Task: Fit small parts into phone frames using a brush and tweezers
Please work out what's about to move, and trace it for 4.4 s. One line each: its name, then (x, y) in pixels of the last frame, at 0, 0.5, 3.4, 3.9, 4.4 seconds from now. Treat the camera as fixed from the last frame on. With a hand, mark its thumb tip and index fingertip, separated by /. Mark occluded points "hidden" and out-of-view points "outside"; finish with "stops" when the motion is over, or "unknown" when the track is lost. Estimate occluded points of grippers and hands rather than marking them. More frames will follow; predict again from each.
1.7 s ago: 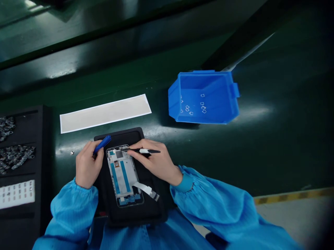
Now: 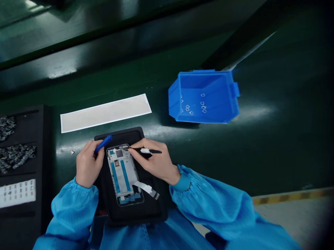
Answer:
blue-handled brush: (103, 142) (103, 143) hidden hidden outside

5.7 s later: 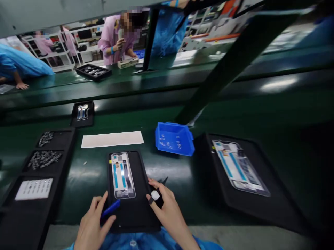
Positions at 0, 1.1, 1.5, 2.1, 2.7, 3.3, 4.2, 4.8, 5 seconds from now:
blue-handled brush: (111, 209) (81, 164) (98, 170) (106, 165) (105, 166) (88, 176) (96, 161) stops
black tweezers with white wrap: (156, 194) (133, 204) (130, 169) (136, 169) (137, 169) (137, 163) (134, 168) (130, 171) (131, 172)
small dark component: (85, 163) (89, 164) (114, 168) (120, 167) (118, 167) (120, 162) (119, 166) (118, 172) (119, 171)
left hand: (110, 213)/(106, 191) (89, 164)/(88, 166) (114, 170)/(111, 172) (121, 168)/(117, 169) (114, 164)/(115, 165) (103, 168)/(103, 166) (106, 161)/(104, 162) stops
right hand: (149, 192)/(149, 183) (126, 198)/(119, 196) (115, 168)/(121, 162) (121, 167)/(126, 163) (122, 168)/(127, 163) (121, 160)/(127, 158) (120, 165)/(122, 159) (119, 172)/(119, 162) (120, 172)/(120, 162)

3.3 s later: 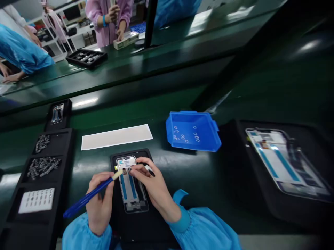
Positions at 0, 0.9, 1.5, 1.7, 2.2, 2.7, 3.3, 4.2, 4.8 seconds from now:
blue-handled brush: (92, 195) (100, 172) (104, 172) (102, 171) (95, 172) (101, 162) (114, 155) (118, 155) (119, 156)
black tweezers with white wrap: (149, 169) (147, 178) (143, 185) (144, 185) (162, 174) (205, 139) (145, 164) stops
small dark component: (128, 170) (129, 178) (128, 187) (128, 184) (125, 174) (129, 169) (130, 156) (133, 156) hidden
left hand: (109, 181)/(108, 179) (112, 173)/(109, 172) (113, 174)/(110, 171) (111, 174)/(108, 172) (109, 172)/(103, 171) (117, 164)/(108, 160) (126, 156)/(123, 153) (129, 156)/(128, 154) (130, 156)/(130, 154)
right hand: (130, 169)/(136, 162) (129, 176)/(131, 167) (129, 186)/(128, 174) (131, 185)/(129, 175) (151, 167)/(153, 158) (194, 138)/(190, 126) (143, 162)/(135, 154) stops

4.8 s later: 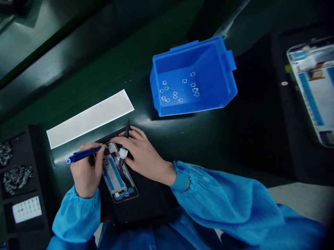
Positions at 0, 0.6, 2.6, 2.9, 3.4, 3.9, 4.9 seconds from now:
blue-handled brush: (86, 153) (87, 154) (65, 147) (52, 160) (95, 148) (96, 148) (97, 147)
black tweezers with white wrap: (124, 151) (124, 151) (121, 145) (145, 152) (126, 150) (127, 152) (124, 152)
left hand: (102, 148)/(101, 146) (103, 148)/(102, 145) (82, 144)/(78, 143) (65, 160)/(69, 157) (92, 151)/(97, 145) stops
right hand: (122, 149)/(109, 141) (124, 149)/(109, 140) (117, 151)/(109, 142) (127, 146)/(115, 134) (110, 152)/(107, 148) (111, 152)/(112, 152) (107, 152)/(110, 153)

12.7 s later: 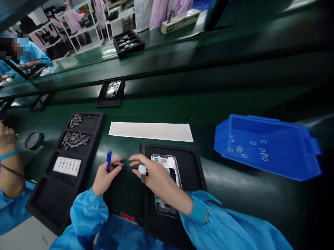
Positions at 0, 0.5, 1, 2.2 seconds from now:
blue-handled brush: (109, 161) (113, 164) (114, 161) (92, 170)
black tweezers with white wrap: (142, 168) (137, 168) (138, 168) (152, 166)
small dark component: (122, 165) (125, 167) (126, 165) (138, 167)
left hand: (121, 166)/(121, 160) (125, 168)/(124, 163) (125, 167)/(125, 166) (106, 164)/(115, 166)
right hand: (136, 170)/(128, 162) (128, 168)/(124, 162) (129, 165)/(124, 159) (139, 168)/(138, 155)

